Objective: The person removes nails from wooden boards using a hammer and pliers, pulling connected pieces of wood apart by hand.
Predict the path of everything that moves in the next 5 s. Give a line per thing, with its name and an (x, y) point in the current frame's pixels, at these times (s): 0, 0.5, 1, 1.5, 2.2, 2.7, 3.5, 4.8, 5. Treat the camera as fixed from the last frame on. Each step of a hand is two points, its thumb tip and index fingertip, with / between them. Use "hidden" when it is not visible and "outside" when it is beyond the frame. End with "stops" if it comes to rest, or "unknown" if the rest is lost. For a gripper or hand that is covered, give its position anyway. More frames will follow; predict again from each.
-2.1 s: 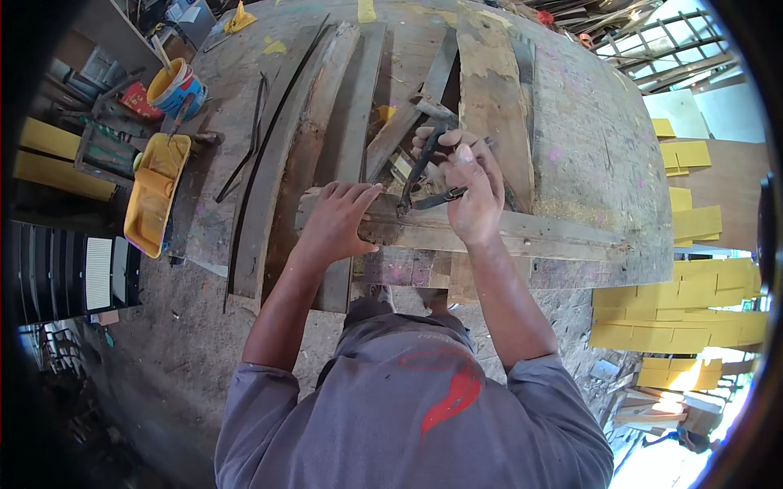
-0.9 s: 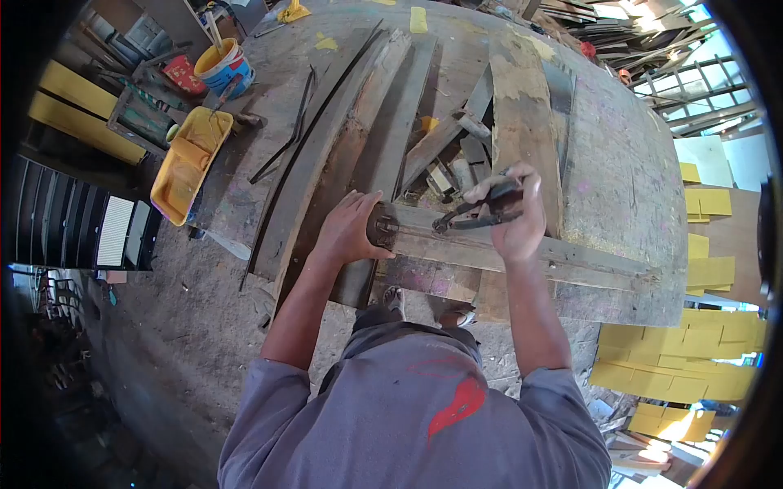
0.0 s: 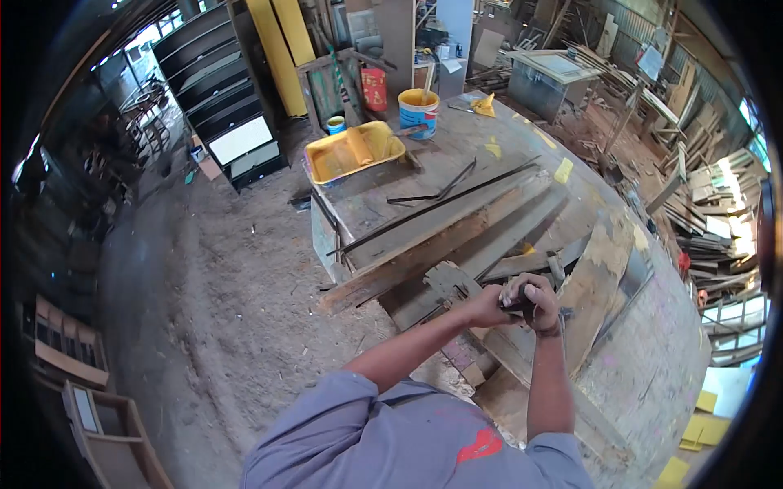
black metal pincer pliers: (519, 304) (514, 291) (526, 291) (531, 291) (513, 292) (516, 293) (513, 297) (589, 333) (587, 335)
left hand: (516, 322)/(521, 300) (521, 313)/(532, 283) (526, 311)/(531, 290) (528, 311)/(532, 297) (523, 315)/(528, 296) (526, 315)/(525, 299) (532, 314)/(535, 298) (437, 372)/(432, 361) (390, 398)/(380, 387)
right hand: (531, 288)/(514, 298) (528, 273)/(520, 265) (546, 272)/(527, 267) (554, 270)/(529, 275) (507, 280)/(506, 287) (513, 282)/(511, 290) (517, 271)/(519, 295) (626, 335)/(620, 332) (614, 331)/(621, 333)

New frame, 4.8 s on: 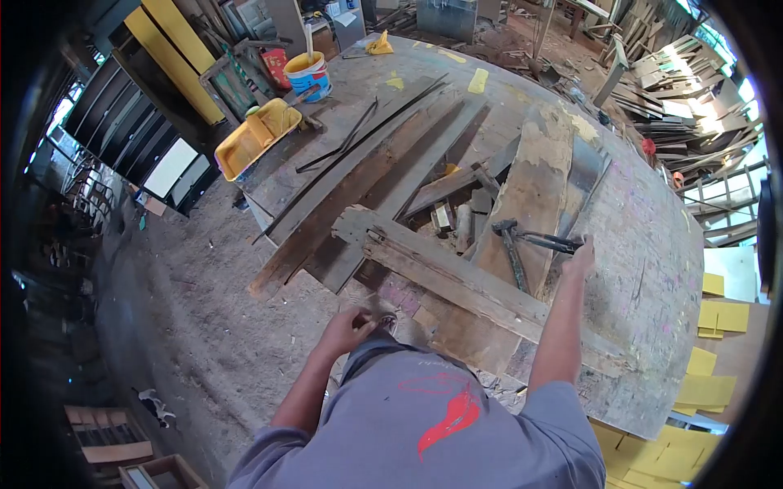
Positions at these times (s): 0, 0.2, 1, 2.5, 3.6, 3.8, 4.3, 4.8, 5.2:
claw hammer with mottled green handle: (513, 253) (513, 253) (512, 249) (555, 430) (548, 394) (546, 388) (541, 403) (559, 415) (607, 388)
long weathered wooden board: (465, 282) (465, 282) (465, 282) (516, 307) (515, 284) (511, 286) (530, 288) (531, 312) (559, 324)
left hand: (375, 327)/(369, 316) (352, 363)/(342, 355) (337, 397)/(330, 391) (440, 312)/(453, 263) (465, 294)/(444, 267) (463, 294)/(440, 266) (468, 306)/(440, 279) (471, 345)/(455, 293) (464, 358)/(467, 317)
right hand: (591, 234)/(584, 232) (574, 232)/(584, 233) (511, 275)/(525, 267) (535, 447)/(537, 449) (534, 415)/(537, 416) (532, 412)/(536, 410) (529, 422)/(533, 421) (545, 432)/(547, 433) (593, 406)/(600, 402)

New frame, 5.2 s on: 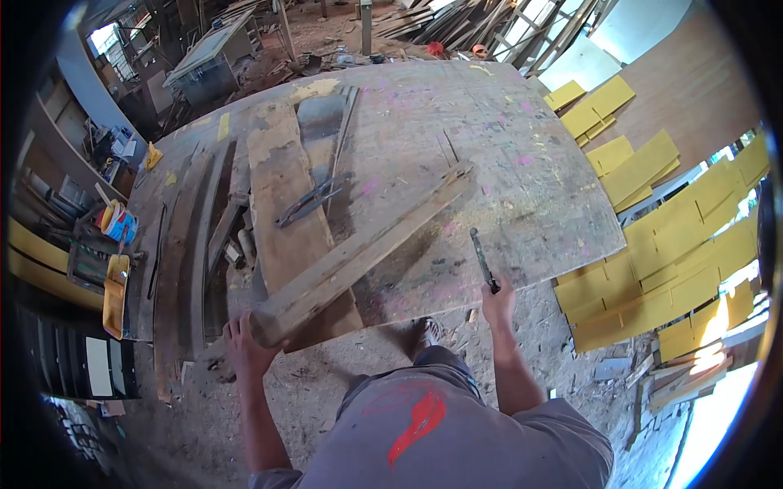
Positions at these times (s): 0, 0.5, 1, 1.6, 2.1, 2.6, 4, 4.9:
claw hammer with mottled green handle: (483, 260) (503, 223) (506, 240) stops
long weathered wooden board: (357, 254) (370, 244) (353, 255) (314, 288) (262, 288) (241, 243) (401, 255) (399, 242)
narrow wooden slat: hidden hidden hidden hidden hidden (209, 267) (363, 203) (446, 137)
left hand: (283, 343)/(248, 312) (291, 344)/(251, 305) (283, 354)/(261, 343) (273, 354)/(268, 350) (210, 347)/(202, 335) (175, 247)/(178, 238) (378, 193)/(361, 196) (418, 220)/(400, 238)
right hand: (486, 286)/(492, 277) (502, 238)/(508, 226) (495, 228)/(500, 216) (376, 268)/(364, 238) (342, 274)/(302, 236) (349, 343)/(339, 282) (439, 236)/(431, 227) (424, 82)/(433, 91)

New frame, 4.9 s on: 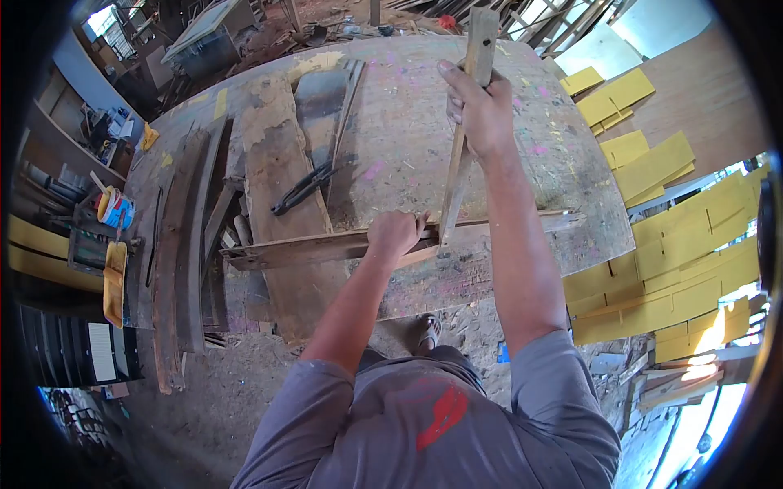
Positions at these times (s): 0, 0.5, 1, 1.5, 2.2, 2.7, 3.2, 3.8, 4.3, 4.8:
claw hammer with mottled green handle: (516, 240) (516, 240) (516, 240) (516, 240) (516, 240) (516, 240) (516, 240) (516, 240) (512, 232) (455, 58)
long weathered wooden board: (404, 237) (398, 235) (393, 231) (395, 230) (396, 224) (398, 218) (394, 234) (364, 201) (358, 206) (361, 213)
narrow wooden slat: (465, 137) (496, 148) (502, 157) (518, 162) (510, 182) (513, 184) (542, 210) (495, 176) (485, 150) (466, 195)
left hand: (425, 215)/(405, 232) (432, 224)/(403, 229) (431, 216)/(403, 223) (432, 218)/(407, 220) (427, 205)/(399, 214) (428, 202)/(402, 208) (426, 229)/(407, 220) (375, 200)/(364, 195) (346, 215)/(342, 210) (350, 218)/(347, 214)
right hand: (442, 69)/(451, 81) (519, 66)/(522, 80) (532, 80)/(534, 92) (563, 91)/(559, 105) (556, 124)/(554, 132) (565, 128)/(560, 135) (608, 147)/(594, 154) (530, 147)/(521, 132) (514, 256)/(530, 250) (436, 159)/(439, 151)

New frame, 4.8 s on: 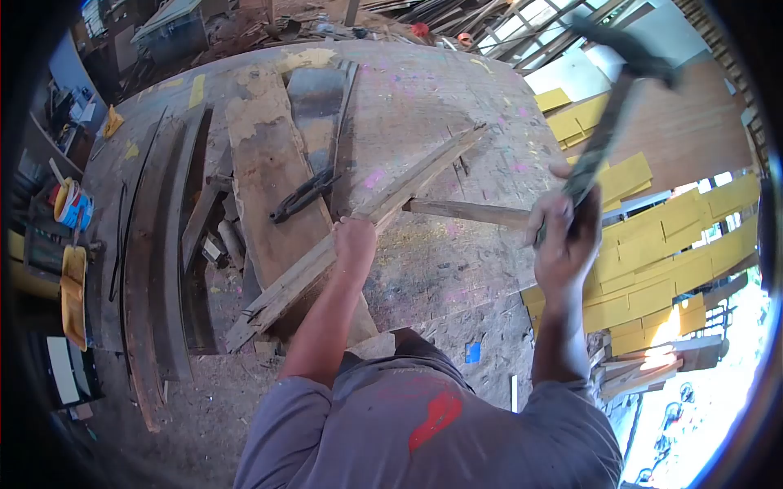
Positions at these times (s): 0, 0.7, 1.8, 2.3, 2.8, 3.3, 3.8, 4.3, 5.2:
claw hammer with mottled green handle: (599, 141) (431, 211) (502, 198) (474, 244) (472, 242) (400, 257) (347, 238) (327, 275) (329, 234)
long weathered wooden board: (363, 222) (358, 225) (345, 210) (368, 220) (377, 217) (348, 244) (338, 256) (330, 254) (328, 256)
left hand: (359, 228)/(354, 224) (353, 221)/(351, 220) (345, 216)/(343, 211) (362, 234)/(354, 210) (343, 296)/(324, 267) (243, 337)/(232, 342) (246, 352)/(235, 346) (228, 348)/(212, 338) (228, 346)/(213, 334)
right hand: (544, 200)/(538, 191) (450, 240)/(460, 229) (500, 231)/(509, 229) (481, 271)/(488, 260) (478, 264)/(484, 258) (418, 280)/(420, 274) (371, 260)/(371, 270) (368, 279)/(368, 277) (366, 258)/(367, 249)

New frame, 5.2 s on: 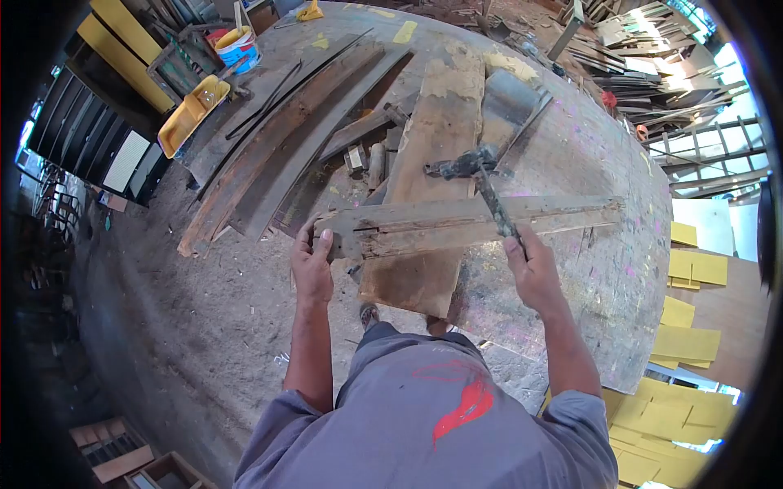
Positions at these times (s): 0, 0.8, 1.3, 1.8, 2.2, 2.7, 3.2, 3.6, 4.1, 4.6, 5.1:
claw hammer with mottled green handle: (492, 202) (465, 230) (515, 195) (559, 213) (510, 225) (487, 267) (556, 239) (567, 241) (590, 245) (532, 250) (544, 256)
long weathered wooden board: (462, 225) (470, 219) (473, 219) (473, 218) (478, 219) (497, 225) (509, 221) (514, 221) (514, 219) (515, 219) (512, 226)
left hand: (329, 232)/(322, 215) (331, 224)/(322, 205) (334, 226)/(318, 206) (335, 226)/(308, 204) (335, 228)/(308, 208) (338, 238)/(322, 221) (340, 224)/(322, 199) (341, 219)/(321, 196) (337, 219)/(322, 199) (339, 222)/(324, 201) (320, 241)/(310, 221)
right hand: (505, 241)/(505, 236) (497, 262)/(503, 243) (529, 248)/(536, 222) (540, 262)/(549, 232) (502, 270)/(511, 247) (510, 308)/(512, 286) (561, 291)/(572, 264) (562, 296)/(576, 270) (568, 298)/(587, 277) (535, 297)/(544, 271) (544, 300)/(556, 275)

